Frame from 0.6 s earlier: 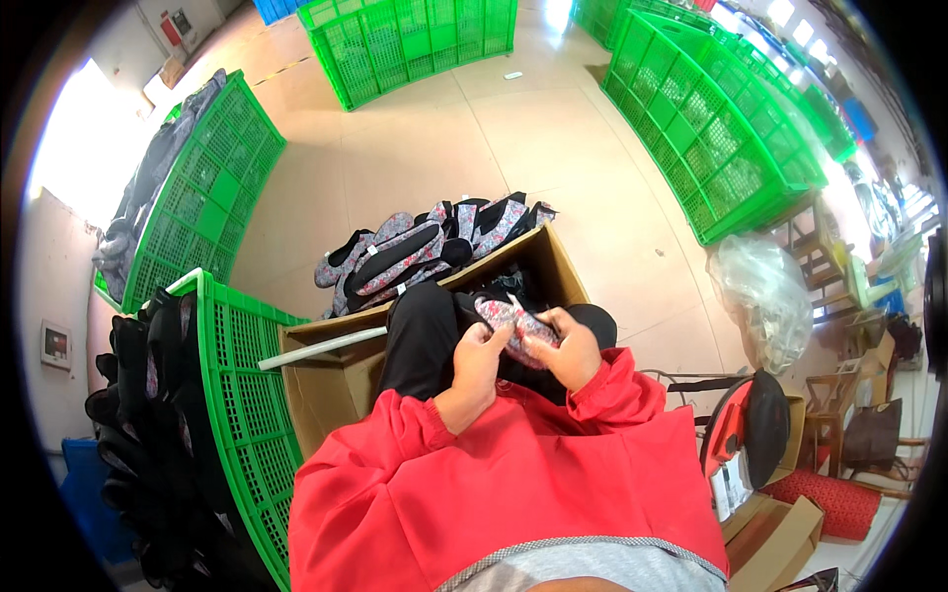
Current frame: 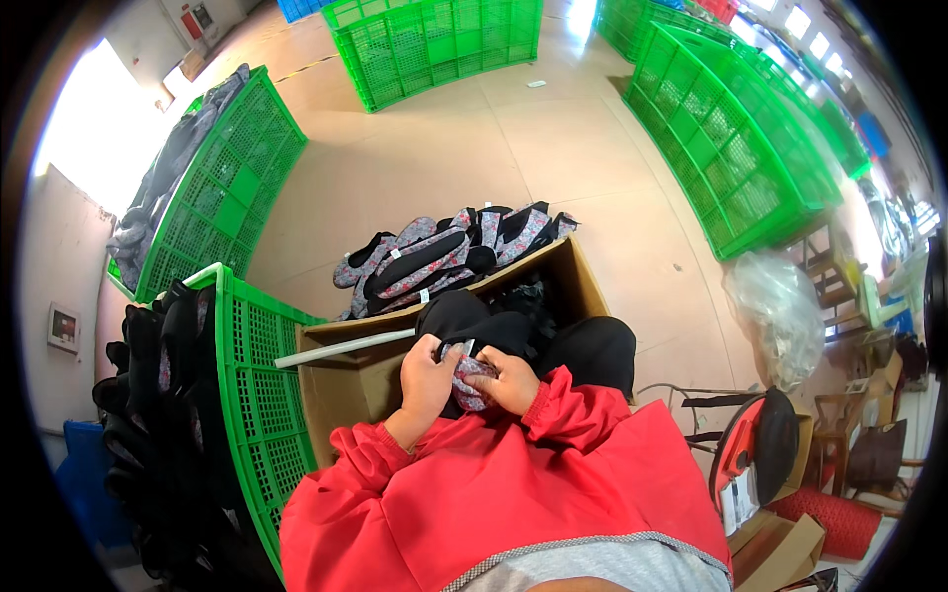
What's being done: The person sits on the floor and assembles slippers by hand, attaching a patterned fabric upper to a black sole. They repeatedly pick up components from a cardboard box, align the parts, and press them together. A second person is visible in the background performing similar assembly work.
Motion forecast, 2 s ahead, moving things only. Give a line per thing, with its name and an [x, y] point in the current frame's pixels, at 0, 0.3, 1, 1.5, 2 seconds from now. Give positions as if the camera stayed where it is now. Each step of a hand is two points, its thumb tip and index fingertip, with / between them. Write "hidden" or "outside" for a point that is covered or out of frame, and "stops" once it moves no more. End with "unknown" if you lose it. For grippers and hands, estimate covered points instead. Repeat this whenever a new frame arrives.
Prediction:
floral fabric slipper with black sole: [471, 376] [466, 365] [457, 358] [445, 343] [424, 360]
left hand: [458, 349]/[443, 355] [455, 347]/[441, 349] [462, 385]/[432, 381] [441, 372]/[435, 358] [390, 359]/[392, 342]
right hand: [469, 379]/[476, 366] [459, 356]/[462, 343] [451, 343]/[457, 333] [442, 336]/[452, 335] [472, 333]/[472, 313]

